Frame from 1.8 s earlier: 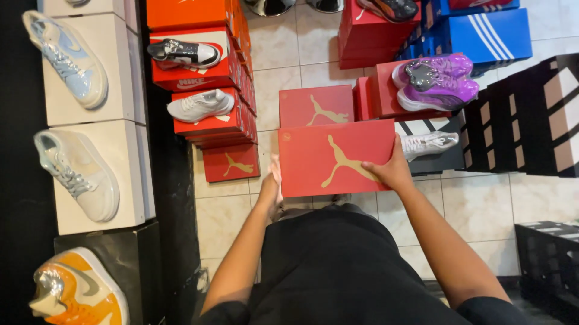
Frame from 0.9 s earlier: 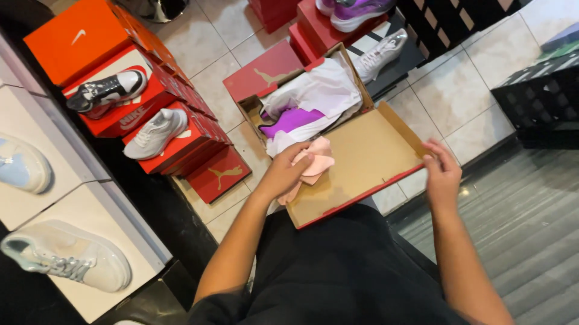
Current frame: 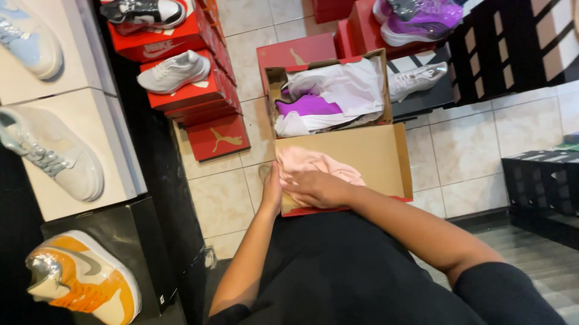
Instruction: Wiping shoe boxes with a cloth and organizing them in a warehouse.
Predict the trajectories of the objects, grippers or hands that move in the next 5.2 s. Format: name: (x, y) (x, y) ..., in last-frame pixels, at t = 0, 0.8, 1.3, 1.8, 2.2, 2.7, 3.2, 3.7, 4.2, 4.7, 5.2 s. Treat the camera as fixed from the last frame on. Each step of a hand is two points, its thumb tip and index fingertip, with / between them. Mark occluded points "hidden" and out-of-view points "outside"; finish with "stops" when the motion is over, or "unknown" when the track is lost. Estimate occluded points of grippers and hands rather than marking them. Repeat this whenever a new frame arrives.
red Puma shoe box: (335, 134) (332, 132) (334, 134) (341, 122) (334, 93) (310, 120) (212, 177) (209, 150) (205, 138) (206, 137) (204, 127)
pink cloth: (317, 172) (357, 148) (336, 156) (538, 192) (408, 134) (388, 156) (273, 195) (250, 164) (238, 154) (236, 154) (239, 162)
left hand: (272, 165)/(283, 163) (276, 162)/(286, 162) (275, 163)/(286, 166) (256, 143)/(272, 136) (279, 108)/(269, 111) (250, 140)/(246, 137) (186, 204)/(187, 204) (189, 176)/(188, 176) (183, 156)/(182, 155) (183, 154)/(181, 153) (219, 159)/(215, 156)
right hand: (301, 195)/(289, 185) (328, 165)/(318, 150) (317, 180)/(307, 166) (570, 205)/(558, 200) (402, 106)/(400, 100) (363, 136)/(364, 122) (252, 186)/(257, 169) (242, 158)/(243, 148) (234, 142)/(241, 138) (234, 143)/(239, 140) (237, 158)/(240, 154)

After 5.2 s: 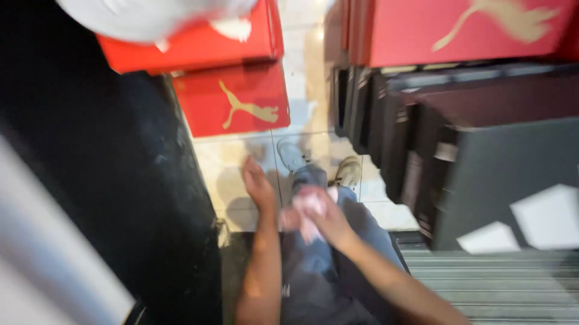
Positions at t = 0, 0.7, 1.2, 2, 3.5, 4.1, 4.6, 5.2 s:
red Puma shoe box: (470, 29) (470, 29) (462, 2) outside outside outside outside outside
pink cloth: (306, 211) outside (569, 31) hidden outside outside outside outside
left hand: (258, 166)/(251, 157) (383, 33)/(380, 20) outside unknown
right hand: (303, 208)/(305, 188) outside outside unknown

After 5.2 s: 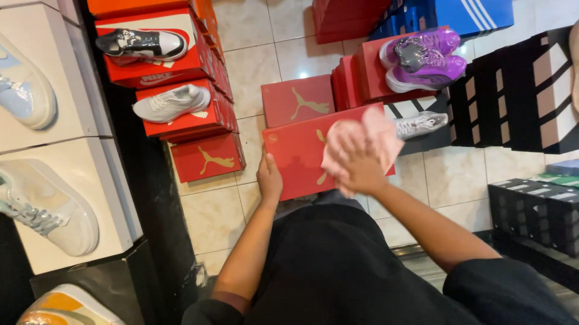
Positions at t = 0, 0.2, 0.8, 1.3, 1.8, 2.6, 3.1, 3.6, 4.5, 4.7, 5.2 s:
red Puma shoe box: (327, 152) (326, 155) (327, 148) (326, 151) (331, 149) (334, 156) (330, 151) (330, 150) (353, 193) (362, 209) (345, 195)
pink cloth: (364, 144) (348, 126) (376, 142) (386, 149) (350, 180) (296, 206) (277, 170) (269, 172) (303, 196) (352, 218) (346, 210)
left hand: (269, 155)/(266, 145) (268, 154)/(266, 143) (272, 153)/(268, 143) (269, 154)/(265, 143) (273, 152)/(265, 136) (297, 210)/(298, 194) (263, 138)/(265, 134) (265, 140)/(265, 137) (309, 200)/(305, 197) (358, 224)/(353, 193) (285, 219)/(278, 207)
right hand: (335, 173)/(326, 149) (314, 154)/(309, 131) (351, 160)/(358, 131) (378, 138)/(378, 130) (357, 173)/(352, 174) (314, 194)/(298, 187) (356, 151)/(393, 118) (358, 152)/(395, 122) (423, 202)/(417, 184) (380, 227)/(377, 186) (350, 224)/(341, 192)

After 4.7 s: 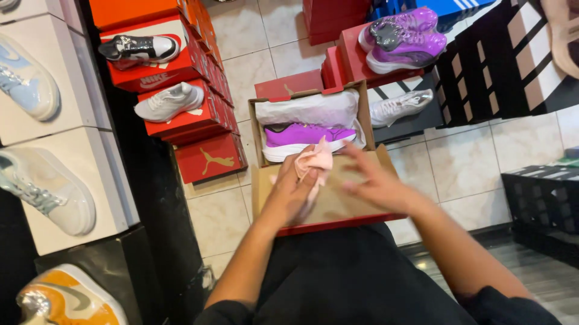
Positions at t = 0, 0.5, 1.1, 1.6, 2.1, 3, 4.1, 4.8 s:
red Puma shoe box: (321, 158) (318, 158) (313, 161) (316, 156) (318, 156) (315, 118) (273, 146) (210, 179)
pink cloth: (312, 167) (324, 177) (275, 182) (328, 165) (342, 168) (387, 173) (342, 162) (246, 188)
left hand: (315, 169)/(315, 146) (258, 182)/(256, 177) (255, 190)/(256, 176) (256, 187)/(256, 173) (255, 188)/(256, 174) (238, 134)/(254, 135) (213, 138)/(213, 147) (167, 179)/(177, 182)
right hand: (348, 182)/(344, 143) (328, 190)/(319, 162) (280, 194)/(266, 175) (324, 180)/(320, 163) (347, 179)/(335, 171) (392, 158)/(379, 153) (333, 143)/(328, 135) (241, 177)/(245, 168)

